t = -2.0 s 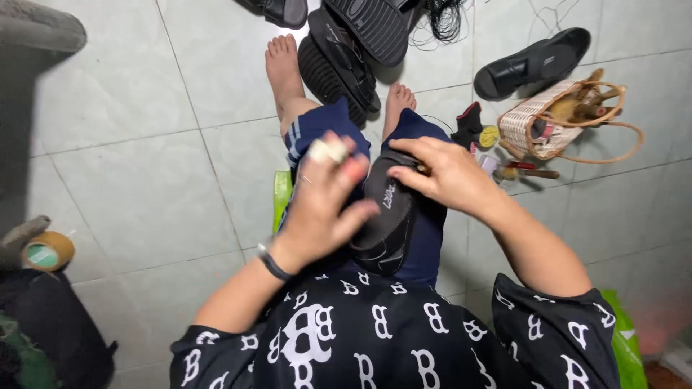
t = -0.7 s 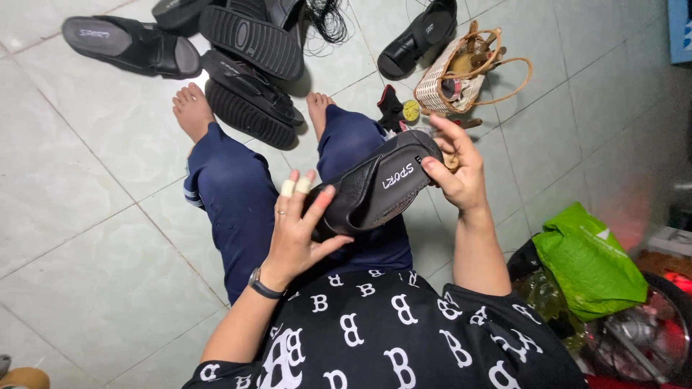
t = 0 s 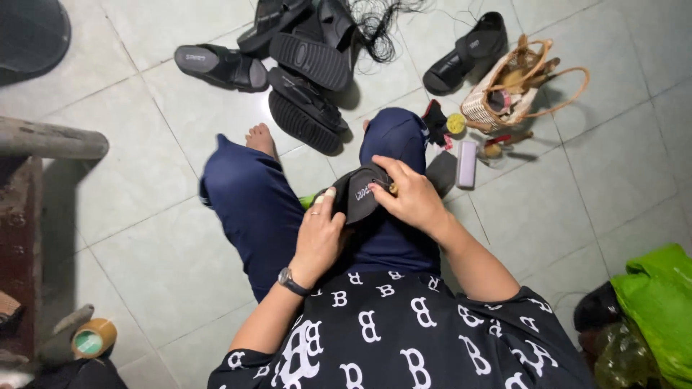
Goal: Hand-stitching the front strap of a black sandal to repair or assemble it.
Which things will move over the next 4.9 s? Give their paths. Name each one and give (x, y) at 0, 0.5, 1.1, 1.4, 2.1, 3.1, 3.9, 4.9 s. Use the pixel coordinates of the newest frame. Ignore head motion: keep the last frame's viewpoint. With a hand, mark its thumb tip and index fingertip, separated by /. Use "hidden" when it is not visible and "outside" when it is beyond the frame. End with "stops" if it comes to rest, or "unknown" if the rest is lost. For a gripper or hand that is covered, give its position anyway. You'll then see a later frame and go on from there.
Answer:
black SPORT slide sandal: (359, 197) (357, 191) (357, 191) (358, 185) (361, 206) (367, 182) (363, 165) (350, 169)
wooden-handled stitching awl: (394, 188) (456, 179) (408, 217) (403, 234) (423, 217) (409, 192) (383, 182) (395, 184)
left hand: (353, 230)/(339, 219) (326, 174)/(314, 145) (318, 192)/(309, 173) (351, 182)/(343, 168) (375, 178)/(385, 173) (382, 210)/(372, 152) (374, 189)/(355, 146) (365, 188)/(362, 170)
right hand: (374, 188)/(373, 158) (433, 172)/(433, 154) (390, 212)/(385, 203) (401, 201)/(394, 195) (402, 225)/(403, 221) (408, 193)/(383, 182) (386, 181)/(377, 169) (387, 189)/(370, 173)

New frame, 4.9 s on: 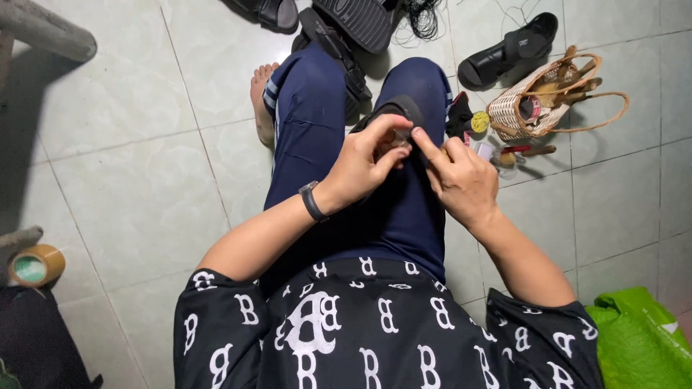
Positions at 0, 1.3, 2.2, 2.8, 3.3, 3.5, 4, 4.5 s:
black SPORT slide sandal: (389, 128) (394, 130) (394, 127) (383, 140) (388, 125) (394, 132) (396, 124) (391, 119)
wooden-handled stitching awl: (441, 152) (438, 152) (437, 162) (654, 177) (435, 143) (435, 136) (438, 131) (416, 130)
length of black stitching thread: hidden (417, 140) (409, 147) (327, 119) hidden hidden hidden hidden
left hand: (407, 149)/(412, 126) (396, 150)/(401, 99) (408, 166)/(412, 118) (207, 57)/(224, 41) (388, 99)/(392, 107) (409, 115)/(423, 94) (391, 135)/(393, 104) (400, 128)/(397, 119)
right hand: (429, 157)/(417, 133) (427, 156)/(423, 134) (415, 158)/(411, 153) (665, 168)/(653, 171) (432, 127)/(413, 110) (429, 131)/(413, 114) (447, 130)/(423, 118) (427, 135)/(419, 124)

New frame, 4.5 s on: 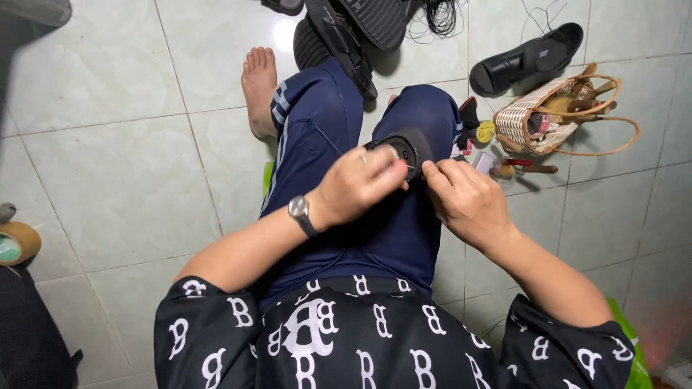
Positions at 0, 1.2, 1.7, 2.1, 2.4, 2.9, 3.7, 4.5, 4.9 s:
black SPORT slide sandal: (398, 157) (398, 170) (399, 166) (399, 168) (398, 167) (394, 167) (383, 174) (383, 174) (395, 161)
wooden-handled stitching awl: (424, 173) (470, 205) (446, 196) (437, 191) (433, 194) (462, 199) (668, 211) (535, 162) (455, 183)
length of black stitching thread: hidden (434, 185) (427, 181) (422, 178) (437, 176) (392, 191) (362, 146) (358, 135) hidden
left hand: (408, 177)/(406, 167) (394, 172)/(402, 147) (410, 199)/(421, 151) (413, 195)/(425, 144) (412, 196)/(421, 143) (401, 206)/(410, 151) (162, 65)/(157, 49) (217, 73)/(229, 56) (404, 176)/(402, 186)
right hand: (435, 180)/(428, 167) (439, 208)/(443, 184) (431, 198)/(432, 169) (433, 192)/(428, 171) (427, 197)/(424, 173) (435, 204)/(432, 196) outside/(691, 161) (505, 156)/(511, 138) (445, 166)/(435, 146)

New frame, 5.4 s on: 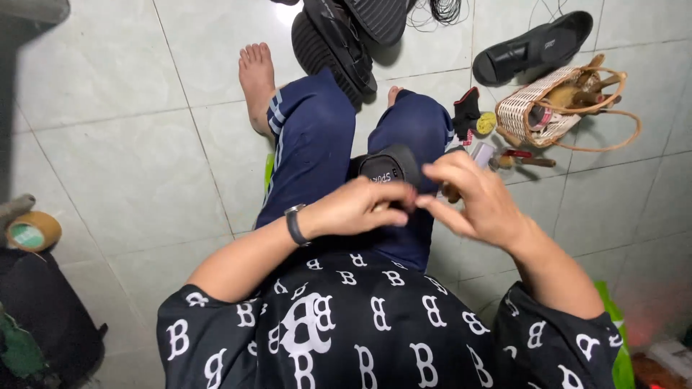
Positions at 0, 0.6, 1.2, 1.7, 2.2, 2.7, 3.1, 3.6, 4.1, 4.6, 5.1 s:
wooden-handled stitching awl: (450, 192) (436, 183) (420, 183) (418, 184) (419, 189) (420, 195) (459, 197) (453, 198) (447, 200) (570, 174) (439, 188)
length of black stitching thread: hidden hidden hidden hidden hidden (385, 182) hidden hidden hidden (339, 150) hidden
left hand: (402, 211)/(406, 197) (402, 194)/(400, 154) (268, 239)/(269, 226) (396, 202)/(392, 199) (392, 210)/(398, 211) (400, 195)/(393, 171) (424, 188)/(432, 166) (413, 199)/(418, 160) (401, 205)/(398, 179) (303, 131)/(311, 94) (385, 153)/(391, 160)
right hand: (424, 202)/(423, 174) (449, 187)/(423, 174) (422, 190)/(417, 177) (424, 195)/(418, 177) (420, 199)/(415, 186) (419, 196)/(415, 179) (450, 203)/(427, 181) (432, 203)/(429, 199) (424, 204)/(423, 200) (542, 172)/(558, 145) (439, 173)/(418, 162)

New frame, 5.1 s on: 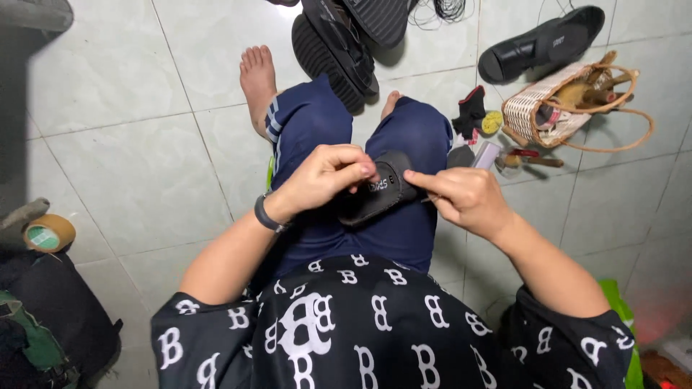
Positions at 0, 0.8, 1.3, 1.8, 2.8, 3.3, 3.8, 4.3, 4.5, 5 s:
black SPORT slide sandal: (378, 187) (388, 176) (370, 177) (380, 173) (373, 191) (377, 189) (372, 182) (372, 181) (366, 190) (382, 188)
wooden-handled stitching awl: (432, 198) (433, 185) (415, 188) (455, 194) (679, 216) (552, 208) (428, 200) (443, 187) (414, 191) (408, 228)
length of black stitching thread: hidden hidden (315, 171) (318, 169) (323, 166) (355, 185) (390, 205) (416, 197) (318, 171) (318, 171)
left hand: (376, 165)/(383, 172) (400, 200)/(395, 169) (383, 212)/(393, 212) (408, 196)/(415, 182) (231, 121)/(216, 105) (370, 204)/(370, 164) (378, 213)/(395, 225) (396, 221)/(399, 218) (215, 130)/(183, 108) (400, 218)/(387, 155)
right hand: (433, 182)/(411, 172) (441, 187)/(419, 180) (424, 194)/(412, 181) (474, 210)/(432, 187) (691, 253)/(688, 242) (637, 134)/(632, 133) (423, 192)/(410, 171) (427, 203)/(413, 168) (428, 194)/(410, 186) (427, 191)/(409, 184)

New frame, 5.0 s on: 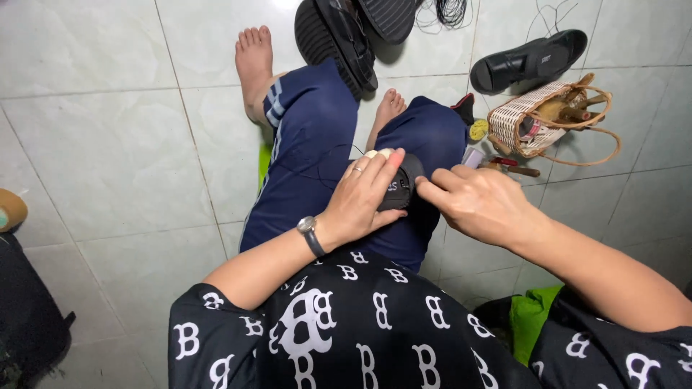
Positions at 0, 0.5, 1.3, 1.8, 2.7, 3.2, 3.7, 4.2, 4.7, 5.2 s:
black SPORT slide sandal: (394, 184) (336, 199) (359, 213) (372, 227) (373, 221) (367, 223) (370, 233) (380, 237) (372, 226) (364, 214)
wooden-handled stitching awl: (415, 226) (404, 254) (398, 249) (399, 255) (434, 285) (400, 274) (527, 289) (412, 265) (421, 267) (416, 253)
length of black stitching thread: (330, 162) hidden hidden hidden hidden (374, 253) (451, 265) (399, 246) (347, 227) (295, 208)
left hand: (407, 215)/(403, 151) (372, 230)/(393, 214) (100, 210)/(100, 204) (386, 270)/(393, 272) (390, 249)/(398, 237) (381, 269)/(388, 237) (306, 183)/(288, 188) (398, 274)/(401, 283) (367, 234)/(367, 230) (385, 256)/(387, 230)
right hand: (441, 189)/(423, 182) (394, 256)/(392, 244) (399, 253)/(398, 239) (401, 257)/(400, 243) (439, 287)/(425, 261) (391, 268)/(387, 262) (561, 278)/(543, 291) (406, 251)/(399, 237) (422, 269)/(414, 255) (418, 256)/(402, 242)

